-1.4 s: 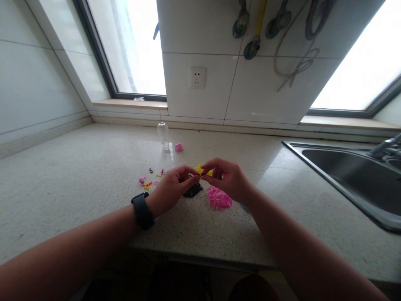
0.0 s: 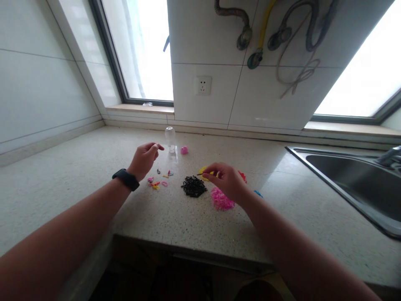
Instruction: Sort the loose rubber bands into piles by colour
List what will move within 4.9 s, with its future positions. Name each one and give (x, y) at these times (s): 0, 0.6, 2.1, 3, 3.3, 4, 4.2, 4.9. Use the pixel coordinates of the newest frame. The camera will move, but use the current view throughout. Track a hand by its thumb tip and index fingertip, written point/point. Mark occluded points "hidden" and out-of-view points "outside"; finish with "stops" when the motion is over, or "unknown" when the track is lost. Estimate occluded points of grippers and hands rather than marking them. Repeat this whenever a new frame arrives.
left hand: (159, 146)/(163, 151) (157, 166)/(159, 167) (184, 184)/(182, 183) (223, 214)/(218, 213) (224, 217)/(219, 214) (223, 218)/(218, 214) (223, 217)/(218, 213) (222, 210)/(217, 213)
right hand: (203, 176)/(203, 174) (203, 177)/(206, 178) (273, 179)/(267, 184) (257, 174)/(264, 166) (256, 173)/(264, 167) (252, 172)/(261, 163) (252, 172)/(261, 163) (255, 167)/(261, 159)

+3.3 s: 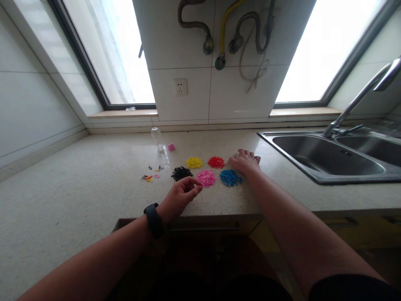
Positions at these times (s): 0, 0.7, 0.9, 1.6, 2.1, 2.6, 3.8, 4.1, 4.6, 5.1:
left hand: (202, 187)/(200, 187) (202, 188)/(199, 187) (201, 187)/(200, 187) (200, 183)/(198, 187) (198, 182)/(198, 188) (199, 183)/(198, 187) (202, 187)/(199, 186) (201, 186)/(199, 186) (200, 183)/(199, 184) (202, 178)/(200, 179)

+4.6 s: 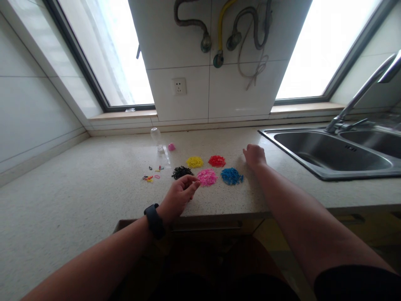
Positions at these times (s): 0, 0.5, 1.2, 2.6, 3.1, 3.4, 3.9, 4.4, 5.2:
pink rubber band: (157, 177) (157, 177) (157, 177) hidden hidden (155, 175) (174, 151) (213, 150) (209, 151)
left hand: (201, 182)/(200, 184) (203, 177)/(201, 178) (205, 175)/(205, 175) (226, 219)/(230, 213) (224, 221)/(225, 216) (223, 222)/(222, 215) (221, 222)/(216, 217) (221, 221)/(219, 217) (220, 220)/(220, 216)
right hand: (244, 149)/(245, 152) (243, 144)/(242, 152) (245, 145)/(242, 151) (153, 167)/(152, 165) (154, 171)/(153, 171) (159, 176)/(158, 177) (177, 153)/(174, 152) (214, 146)/(212, 145) (208, 154)/(207, 152)

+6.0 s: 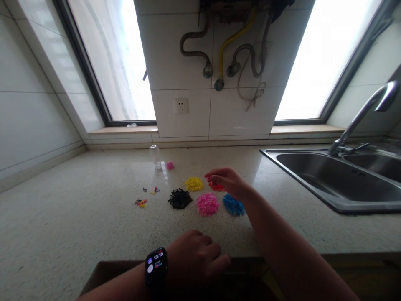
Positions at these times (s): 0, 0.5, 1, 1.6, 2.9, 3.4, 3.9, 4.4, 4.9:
pink rubber band: (206, 176) (208, 179) (207, 179) (206, 179) (205, 179) (207, 195) hidden hidden hidden
right hand: (209, 178)/(204, 177) (209, 177)/(207, 177) (207, 180)/(206, 177) (208, 178)/(206, 175) (209, 177)/(205, 176) (209, 195)/(204, 195) (212, 180)/(208, 182) (230, 170)/(226, 170) (229, 170)/(225, 170)

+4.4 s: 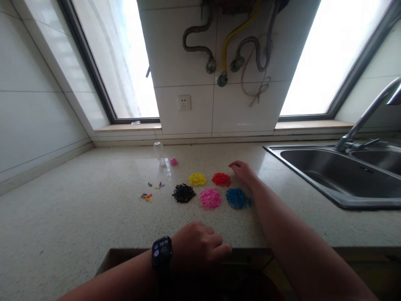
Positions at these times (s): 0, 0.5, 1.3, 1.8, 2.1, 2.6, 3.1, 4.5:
blue rubber band: (163, 186) (163, 186) hidden hidden hidden hidden (159, 176) (217, 224)
left hand: (223, 256)/(224, 251) (220, 260)/(223, 252) (162, 186)/(164, 184) (161, 180)/(161, 181) (157, 179)/(156, 182) (155, 178)/(154, 180) (162, 177)/(161, 177) (220, 224)/(214, 220)

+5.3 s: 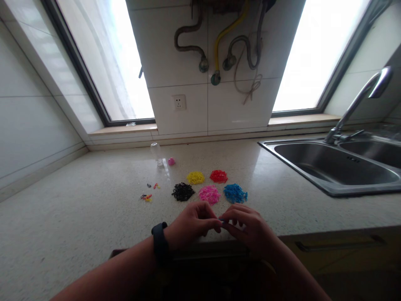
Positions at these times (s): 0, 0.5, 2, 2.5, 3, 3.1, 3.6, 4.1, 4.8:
blue rubber band: (222, 222) (221, 222) (246, 196) (246, 194) hidden hidden hidden hidden hidden
small dark rubber band tangle: (148, 186) (148, 186) (148, 186) (148, 186) (148, 186) (148, 186) (148, 186) (148, 187) (166, 178)
left hand: (222, 223)/(213, 221) (223, 226)/(213, 222) (225, 238)/(219, 233) (226, 243)/(224, 242) (199, 212)/(199, 214) (183, 191)/(183, 194) (150, 194)/(154, 191) (145, 195)/(146, 195) (169, 181)/(168, 185)
right hand: (224, 226)/(221, 225) (226, 225)/(224, 224) (249, 196)/(248, 197) (251, 195)/(248, 194) (250, 197)/(247, 197) stops

